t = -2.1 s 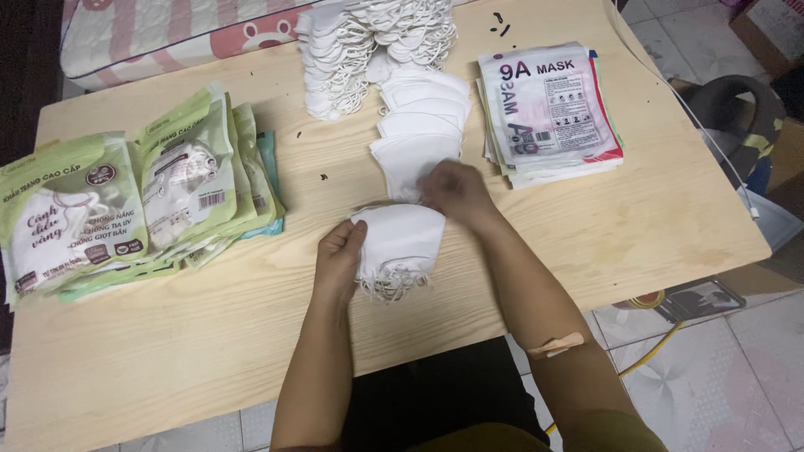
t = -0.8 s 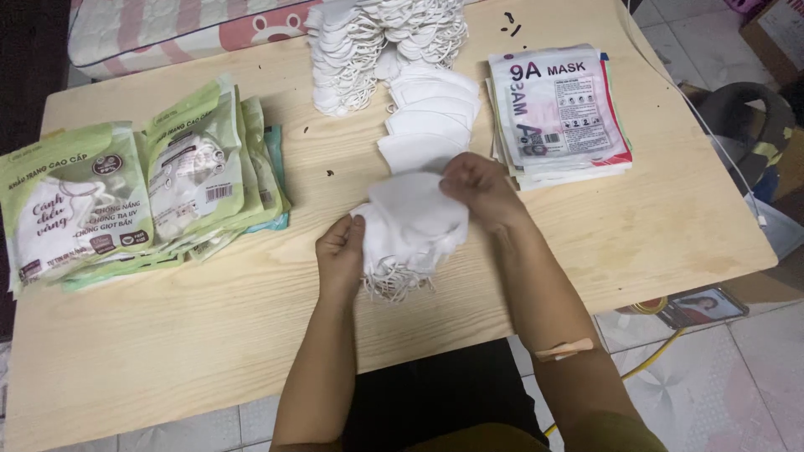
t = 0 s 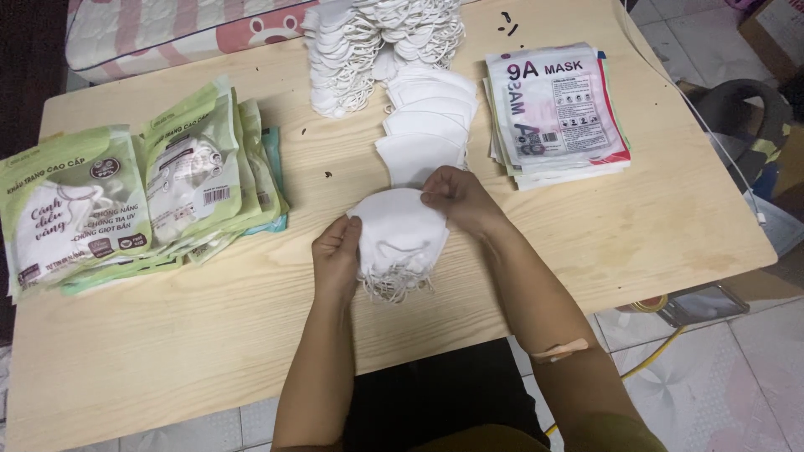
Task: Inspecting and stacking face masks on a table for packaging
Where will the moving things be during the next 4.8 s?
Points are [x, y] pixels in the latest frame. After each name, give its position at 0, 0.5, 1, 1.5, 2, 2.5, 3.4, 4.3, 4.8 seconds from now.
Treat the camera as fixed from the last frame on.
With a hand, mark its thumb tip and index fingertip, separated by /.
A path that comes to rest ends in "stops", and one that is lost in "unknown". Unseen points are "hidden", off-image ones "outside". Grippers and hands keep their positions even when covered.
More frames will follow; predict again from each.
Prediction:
white face mask: [417, 157] [417, 157] [417, 157] [415, 166] [415, 202] [402, 222] [401, 226] hidden hidden
white face mask: hidden hidden hidden hidden [424, 139] [424, 139] [424, 139] [416, 142] [421, 188]
right hand: [423, 200]/[421, 191] [421, 198]/[422, 190] [435, 173]/[436, 162] [446, 158]/[451, 153] [443, 181]/[447, 167] [432, 200]/[435, 189] [430, 204]/[432, 194] [444, 139]/[445, 127] [445, 162]/[456, 143]

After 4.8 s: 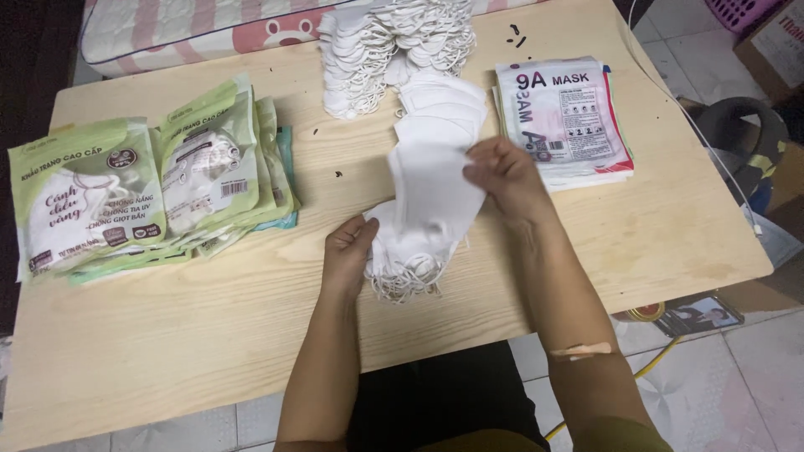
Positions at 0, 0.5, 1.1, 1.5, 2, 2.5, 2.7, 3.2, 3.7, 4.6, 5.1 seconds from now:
white face mask: [436, 188] [422, 226] [430, 219] [417, 231] hidden hidden hidden hidden hidden hidden hidden
white face mask: hidden [436, 144] [436, 144] [436, 144] [436, 144] [426, 151] [444, 125] [421, 229] hidden hidden hidden
white face mask: hidden hidden hidden hidden hidden hidden hidden [432, 150] [432, 150] [463, 188] [422, 232]
left hand: [376, 221]/[379, 217] [375, 219]/[380, 211] [379, 224]/[380, 215] [380, 222]/[382, 213] [384, 224]/[384, 218] [382, 224]/[381, 219] [382, 223]/[382, 218] [385, 221]/[385, 212] [389, 223]/[386, 214] [391, 238]/[397, 226] [386, 220]/[393, 219]
right hand: [458, 165]/[469, 147] [441, 204]/[445, 190] [443, 194]/[446, 184] [437, 208]/[444, 202] [443, 185]/[442, 182] [452, 141]/[452, 133] [474, 121]/[480, 114] [442, 207]/[448, 203] [446, 177]/[447, 171] [484, 165]/[492, 153] [443, 215]/[447, 201]

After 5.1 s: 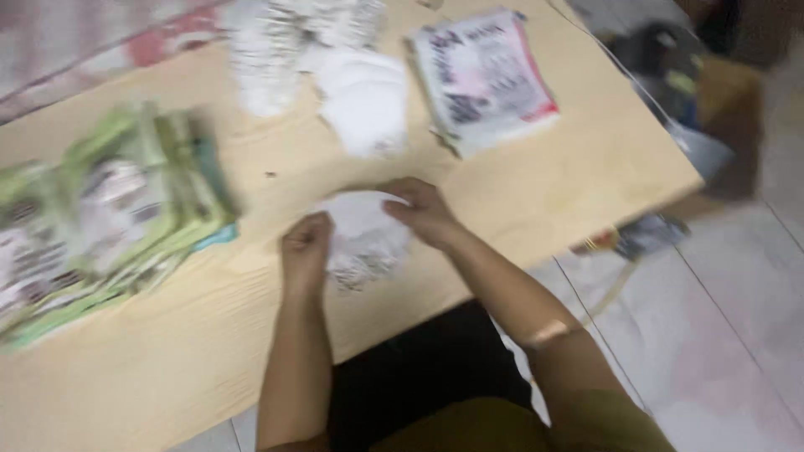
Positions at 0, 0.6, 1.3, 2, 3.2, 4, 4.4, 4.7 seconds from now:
stack of white face masks: [366, 251] [360, 245] [357, 251] [354, 245] [350, 253] [348, 234] [367, 214] [363, 136]
white face mask: [363, 223] [363, 203] [359, 209] [357, 203] [345, 209] [241, 186] [267, 200] [338, 208]
left hand: [327, 218]/[334, 216] [328, 207]/[331, 204] [326, 214]/[329, 213] [326, 212]/[330, 211] [291, 211]/[305, 207] [225, 209]/[223, 187] [221, 217]/[220, 200] [301, 201]/[302, 186]
right hand: [381, 203]/[384, 188] [389, 188]/[390, 185] [383, 195]/[385, 192] [377, 186]/[380, 181] [362, 182]/[361, 175] [349, 229]/[346, 177] [359, 220]/[346, 176] [370, 134]/[365, 91]

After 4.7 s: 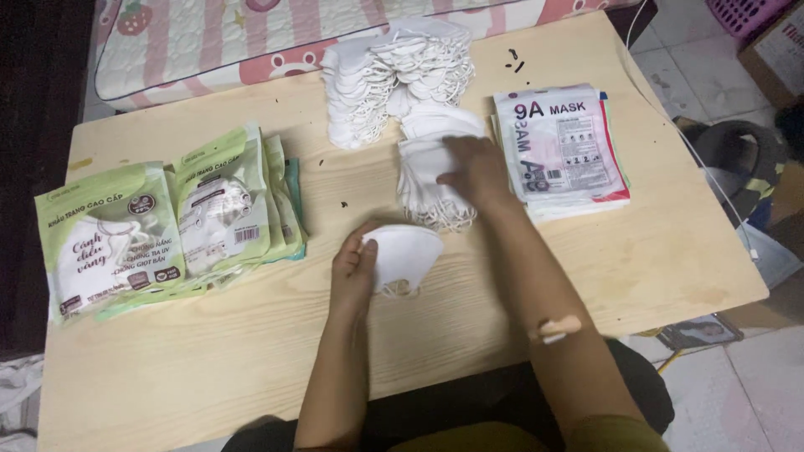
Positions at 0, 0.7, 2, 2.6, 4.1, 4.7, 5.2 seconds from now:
small stack of white face masks: hidden hidden [410, 258] [390, 260] [401, 255] stops
white face mask: hidden hidden [439, 179] [426, 224] hidden hidden hidden
white face mask: hidden hidden hidden [442, 167] [440, 186] [439, 183] [399, 242]
left hand: [367, 240]/[370, 224] [370, 240]/[375, 236] [381, 243]/[386, 235] [369, 241]/[373, 233] [372, 239]/[373, 230] [370, 240]/[373, 232] [362, 234]/[366, 225]
right hand: [440, 180]/[443, 139] [439, 212]/[441, 203] [446, 192]/[469, 153] [433, 206]/[443, 188] [460, 180]/[463, 172] [469, 170]/[470, 171] [420, 217]/[420, 208]

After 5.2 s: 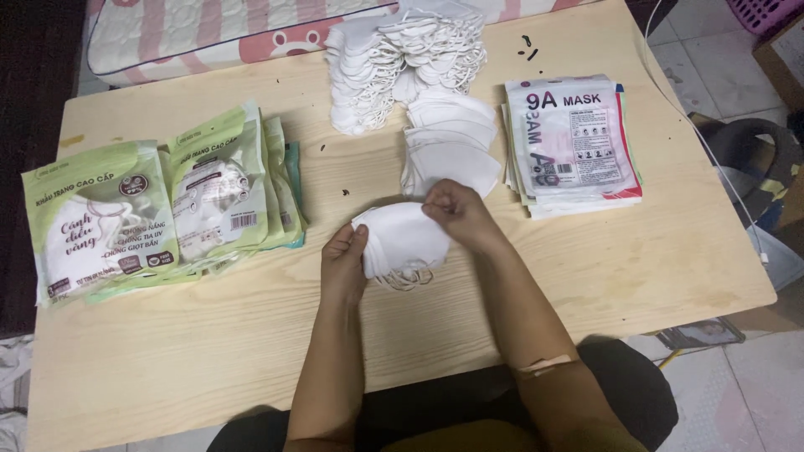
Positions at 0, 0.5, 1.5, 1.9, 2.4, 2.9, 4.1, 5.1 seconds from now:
white face mask: [454, 164] [454, 164] [449, 173] [400, 221] [393, 228] hidden hidden hidden
white face mask: hidden hidden hidden [448, 167] [448, 167] [448, 167] [404, 242] hidden
white face mask: hidden hidden hidden hidden hidden hidden [452, 167] [440, 191]
left hand: [365, 225]/[369, 216] [374, 233]/[373, 222] [372, 226]/[372, 216] [362, 222]/[364, 215] [359, 220]/[364, 212] [368, 231]/[369, 217] [371, 226]/[377, 220] [378, 237]/[387, 227]
right hand: [426, 209]/[426, 200] [452, 170]/[458, 160] [466, 173]/[475, 164] [416, 215]/[426, 182] [403, 226]/[410, 197] [458, 181]/[482, 147] [410, 234]/[414, 214] [457, 173]/[465, 171]

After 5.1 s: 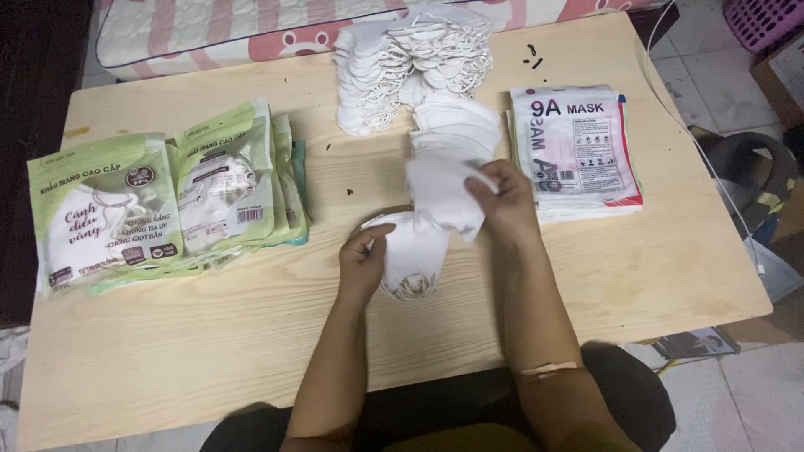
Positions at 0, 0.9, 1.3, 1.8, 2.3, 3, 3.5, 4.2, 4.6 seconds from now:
small stack of white face masks: [410, 255] [414, 254] [416, 252] [407, 263] [412, 258] [415, 272] [439, 192] hidden hidden
white face mask: hidden [447, 176] [446, 176] [435, 226] [412, 242] [373, 240] [404, 247] [388, 239] [388, 239]
white face mask: hidden hidden hidden hidden hidden hidden hidden [466, 227] [428, 269]
left hand: [383, 237]/[393, 227] [386, 232]/[392, 228] [389, 229]/[394, 223] [370, 229]/[379, 222] [371, 236]/[382, 232] [332, 236]/[340, 231] [373, 229]/[383, 223] [356, 226]/[361, 213] [374, 241]/[384, 234]
right hand: [465, 176]/[472, 174] [458, 186]/[481, 150] [460, 190]/[481, 150] [452, 201]/[454, 191] [426, 212]/[428, 207] [414, 245]/[407, 216] [454, 185]/[455, 165] [480, 206]/[480, 193] [432, 236]/[431, 228]

